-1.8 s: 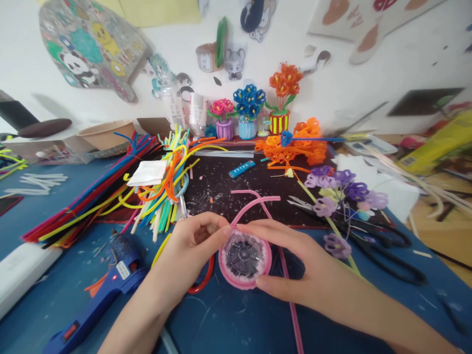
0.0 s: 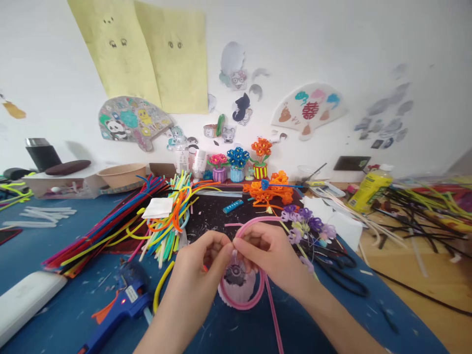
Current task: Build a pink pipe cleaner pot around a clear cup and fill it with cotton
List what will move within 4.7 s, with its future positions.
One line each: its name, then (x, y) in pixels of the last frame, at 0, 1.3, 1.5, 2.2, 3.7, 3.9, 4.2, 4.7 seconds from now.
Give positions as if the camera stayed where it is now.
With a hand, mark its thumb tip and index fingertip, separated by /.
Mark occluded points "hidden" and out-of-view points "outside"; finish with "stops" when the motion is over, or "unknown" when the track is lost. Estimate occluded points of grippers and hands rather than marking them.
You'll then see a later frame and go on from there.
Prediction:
pink pipe cleaner pair: (242, 306) (245, 316) (247, 316) (246, 315) outside (132, 351) (142, 347) outside
left hand: (235, 246)/(233, 259) (239, 245)/(240, 258) (242, 249)/(240, 261) (243, 250)/(240, 262) (185, 299)/(184, 293) (150, 314)/(150, 298) (158, 313)/(155, 295) (125, 320)/(125, 300)
right hand: (229, 246)/(236, 248) (236, 249)/(242, 262) (237, 248)/(242, 262) (233, 253)/(238, 264) (291, 284)/(287, 289) (316, 270)/(310, 268) (334, 268)/(326, 265) (240, 304)/(229, 299)

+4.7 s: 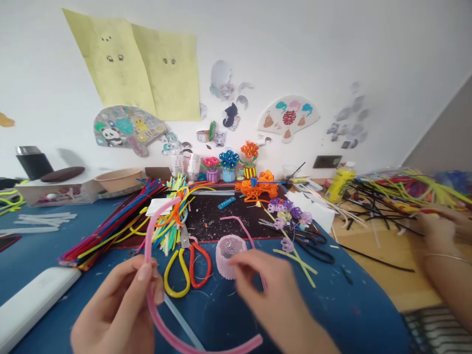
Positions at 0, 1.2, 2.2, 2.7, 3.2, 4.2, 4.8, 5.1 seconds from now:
pink pipe cleaner pair: (153, 310) (228, 298) (264, 279) (280, 265) (288, 249) (257, 207) (256, 210) (248, 205)
red and yellow scissors: (187, 258) (187, 258) (189, 254) (189, 262) (196, 210) (219, 214) stops
left hand: (161, 265)/(153, 262) (218, 264)/(218, 267) (192, 275)/(187, 285) (195, 259)/(185, 275) (216, 226)/(208, 221) (225, 219)/(215, 221) unknown
right hand: (236, 268)/(227, 266) (213, 267)/(208, 279) (253, 238)/(245, 246) (275, 231)/(265, 239) (269, 214)/(259, 226) (246, 186)/(243, 196) (244, 188)/(241, 198) (235, 188)/(235, 197)

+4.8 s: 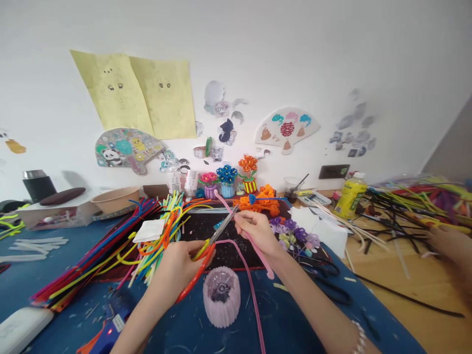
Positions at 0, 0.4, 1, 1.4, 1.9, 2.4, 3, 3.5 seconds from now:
pink pipe cleaner pair: (249, 239) (240, 233) (244, 232) (245, 234) (206, 246) (215, 238) (217, 244) (211, 278)
red and yellow scissors: (204, 246) (204, 247) (195, 253) (191, 256) (179, 268) stops
blue hot glue gun: (114, 326) (114, 326) (114, 326) (114, 326) (114, 326) (114, 326) (114, 326) (112, 338)
right hand: (233, 214)/(233, 223) (224, 214)/(226, 222) (229, 215)/(227, 219) (232, 215)/(232, 220) (227, 214)/(232, 222) (231, 215)/(232, 217) (226, 225)/(220, 222) (224, 224)/(224, 224)

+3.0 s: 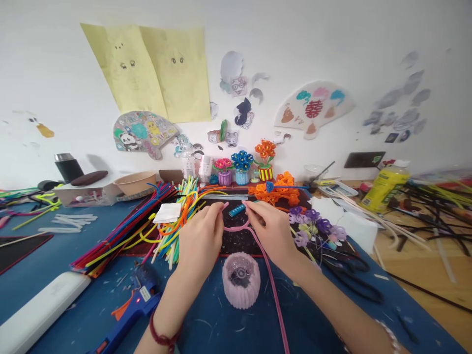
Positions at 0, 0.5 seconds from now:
pink pipe cleaner pair: (235, 229) (230, 262)
left hand: (221, 214)/(225, 208) (134, 330)/(127, 308)

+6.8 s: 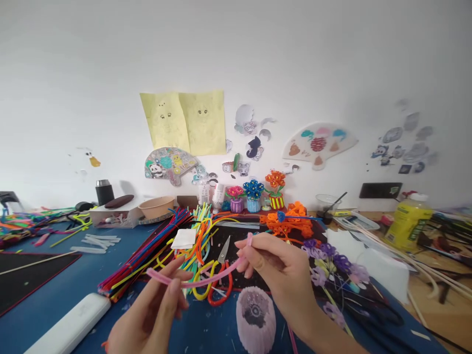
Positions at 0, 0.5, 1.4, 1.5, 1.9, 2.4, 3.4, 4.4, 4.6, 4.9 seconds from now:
pink pipe cleaner pair: (203, 282) (238, 237) (253, 223) (254, 222) (254, 224) (258, 217) (259, 218) (254, 227) stops
blue hot glue gun: (138, 308) (144, 292) stops
left hand: (184, 275)/(185, 260) (225, 211)/(226, 210) (243, 206)/(246, 200) (245, 206)/(246, 201) (244, 204)/(249, 202) (240, 205)/(250, 204) (248, 207)/(253, 205) (241, 204)/(251, 205) stops
right hand: (243, 249)/(235, 250) (253, 210)/(247, 218) (268, 202)/(263, 203) (270, 200)/(264, 200) (269, 204)/(261, 200) (270, 207)/(262, 204) (269, 210)/(260, 207) stops

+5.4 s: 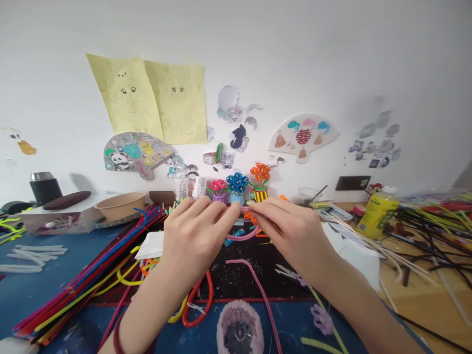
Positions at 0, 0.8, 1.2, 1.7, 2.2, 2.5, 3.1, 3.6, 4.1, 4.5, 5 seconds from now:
pink pipe cleaner pair: (242, 238) (242, 243) (242, 244) (242, 243) (243, 243) (243, 244) (243, 247) (245, 256) (245, 260) stops
left hand: (222, 209)/(237, 209) (232, 212)/(238, 212) (231, 211)/(237, 213) (228, 211)/(237, 212) (227, 212)/(236, 212) (232, 213)/(239, 215) (231, 214)/(239, 215) (241, 216)/(243, 218) (241, 217)/(245, 224) stops
right hand: (254, 214)/(246, 215) (257, 215)/(247, 217) (257, 216)/(246, 217) (255, 217)/(246, 218) (257, 218)/(247, 221) (258, 218)/(248, 221) (257, 217)/(246, 221) (253, 217)/(245, 220) (251, 222)/(246, 230) stops

